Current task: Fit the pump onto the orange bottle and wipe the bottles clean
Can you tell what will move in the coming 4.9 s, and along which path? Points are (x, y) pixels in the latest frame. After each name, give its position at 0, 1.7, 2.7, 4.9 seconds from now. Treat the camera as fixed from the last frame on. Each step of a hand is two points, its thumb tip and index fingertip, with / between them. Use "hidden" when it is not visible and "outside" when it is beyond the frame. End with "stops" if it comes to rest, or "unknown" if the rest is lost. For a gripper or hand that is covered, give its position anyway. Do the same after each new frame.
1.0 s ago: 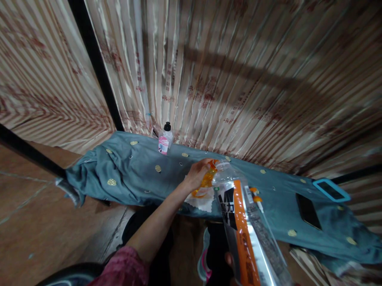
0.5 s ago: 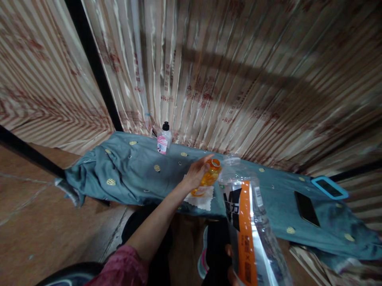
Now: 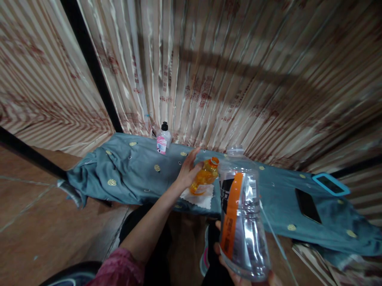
large clear plastic bottle: (242, 218) (168, 162) stops
white wiping cloth: (199, 197) (199, 197) (199, 197) (206, 170)
left hand: (203, 162)/(203, 149) (172, 170)/(166, 154) (212, 183)/(201, 158) unknown
right hand: (277, 272)/(240, 226) (163, 187)/(173, 170) (214, 178)/(213, 172) (209, 170)/(210, 173)

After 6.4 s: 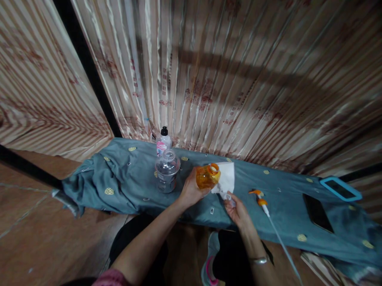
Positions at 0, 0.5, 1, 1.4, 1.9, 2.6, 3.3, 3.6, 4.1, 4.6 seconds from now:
orange pump with tube: (262, 203) (262, 203) (262, 203) (262, 203) (262, 203) (262, 203) (262, 203) (262, 203) (264, 202) (282, 198)
white wiping cloth: (224, 180) (214, 201) stops
small translucent cap: hidden hidden (216, 178) (201, 171) (194, 173) (194, 171) (222, 174) (233, 199) (235, 205) (235, 205)
right hand: (228, 193)/(230, 195) (224, 210)/(218, 214) (219, 183)/(217, 171) (213, 179)/(214, 169) (217, 176)/(217, 177) (216, 174)/(216, 173) (225, 178)/(228, 170) (232, 199)/(235, 196) (261, 210)/(264, 205) (281, 205)/(280, 202)

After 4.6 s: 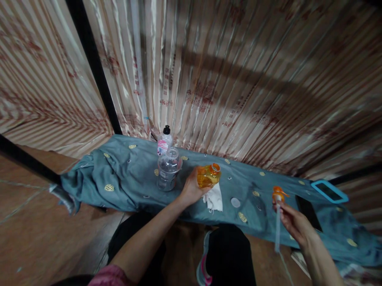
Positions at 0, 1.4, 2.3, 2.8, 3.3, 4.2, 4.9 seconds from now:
orange pump with tube: (278, 198) (217, 164) (214, 166) (213, 164) (211, 164) (214, 165) (215, 166)
right hand: (277, 204)/(275, 201) (212, 176)/(217, 164) (214, 176)/(212, 166) (216, 177)/(211, 166) (215, 175)/(211, 168) (212, 176)/(213, 165) (210, 174)/(215, 163)

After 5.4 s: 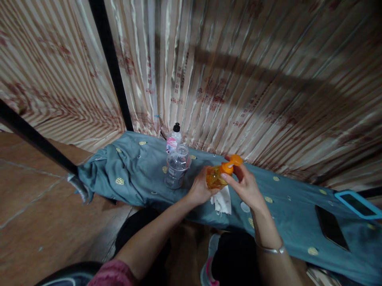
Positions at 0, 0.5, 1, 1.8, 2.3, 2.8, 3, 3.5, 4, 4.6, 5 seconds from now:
orange bottle: (215, 177) (215, 178) (215, 179) (215, 172) (221, 180) (227, 186) (228, 187) (225, 185) (219, 185) (227, 180) (222, 182)
orange pump with tube: (229, 167) (230, 166) (228, 164) (228, 153) (233, 160) (245, 166) (246, 166) (240, 163) (232, 163) (238, 163) (229, 156)
white wiping cloth: (222, 202) (222, 202) (222, 202) (210, 209) (214, 210) (214, 210) (212, 208) (214, 210) (223, 168) (219, 180) (220, 194)
left hand: (218, 190)/(214, 171) (220, 190)/(215, 170) (217, 193)/(211, 165) (217, 186)/(209, 159) (226, 192)/(219, 168) (203, 193)/(204, 178) (201, 192)/(202, 184) (208, 183)/(210, 186) (224, 165)/(227, 162) (224, 192)/(217, 170) (209, 175)/(218, 180)
right hand: (220, 174)/(222, 164) (221, 173)/(224, 167) (217, 193)/(217, 183) (208, 198)/(208, 192) (216, 192)/(219, 177) (221, 195)/(227, 184) (221, 196)/(227, 184) (219, 193)/(228, 183) (212, 193)/(221, 181) (216, 191)/(223, 181) (214, 189)/(225, 182)

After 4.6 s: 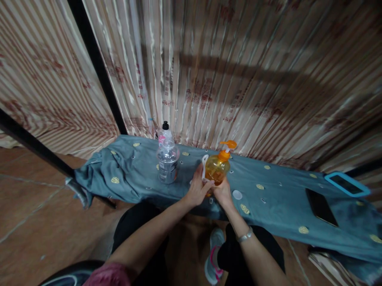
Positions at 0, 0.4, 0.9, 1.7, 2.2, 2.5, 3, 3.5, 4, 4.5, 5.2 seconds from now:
orange bottle: (216, 170) (212, 172) (228, 163) (210, 167) (207, 172) (206, 171) (205, 171) (207, 170) (208, 169) (211, 175) (210, 177)
orange pump with tube: (225, 153) (216, 148) (252, 138) (218, 144) (215, 149) (214, 148) (216, 150) (219, 152) (222, 154) (225, 154) (227, 156)
white wiping cloth: (205, 168) (209, 182) (212, 197) (208, 199) (205, 200) (201, 201) (229, 170) (226, 166) (218, 172) (216, 177) (217, 176)
left hand: (212, 180)/(206, 162) (199, 167)/(210, 171) (206, 174)/(209, 176) unknown
right hand: (206, 181)/(214, 172) (204, 179)/(215, 172) (220, 167)/(228, 163) (202, 175)/(211, 168) unknown

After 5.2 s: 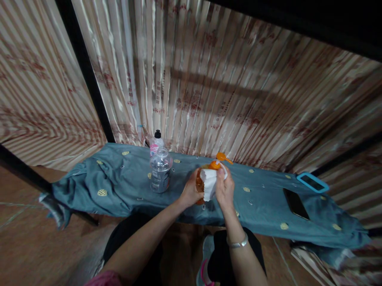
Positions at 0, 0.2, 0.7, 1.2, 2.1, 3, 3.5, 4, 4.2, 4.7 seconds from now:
orange bottle: (202, 183) (201, 185) (203, 182) (205, 176) (220, 161) (225, 161) stops
orange pump with tube: (217, 162) (219, 159) (217, 161) (216, 164) (227, 148) (238, 147) stops
white wiping cloth: (209, 182) (205, 178) (209, 180) (206, 184) (223, 172) (230, 179) (198, 185) (190, 198) (191, 207) (200, 187)
right hand: (219, 168)/(216, 163) (210, 161)/(210, 161) (213, 166)/(210, 166) (204, 177)/(218, 167) (216, 169)/(221, 161) (225, 176)/(230, 170) (196, 197)/(193, 186) (191, 211)/(184, 200) (192, 219)/(183, 207) (203, 191)/(202, 179)

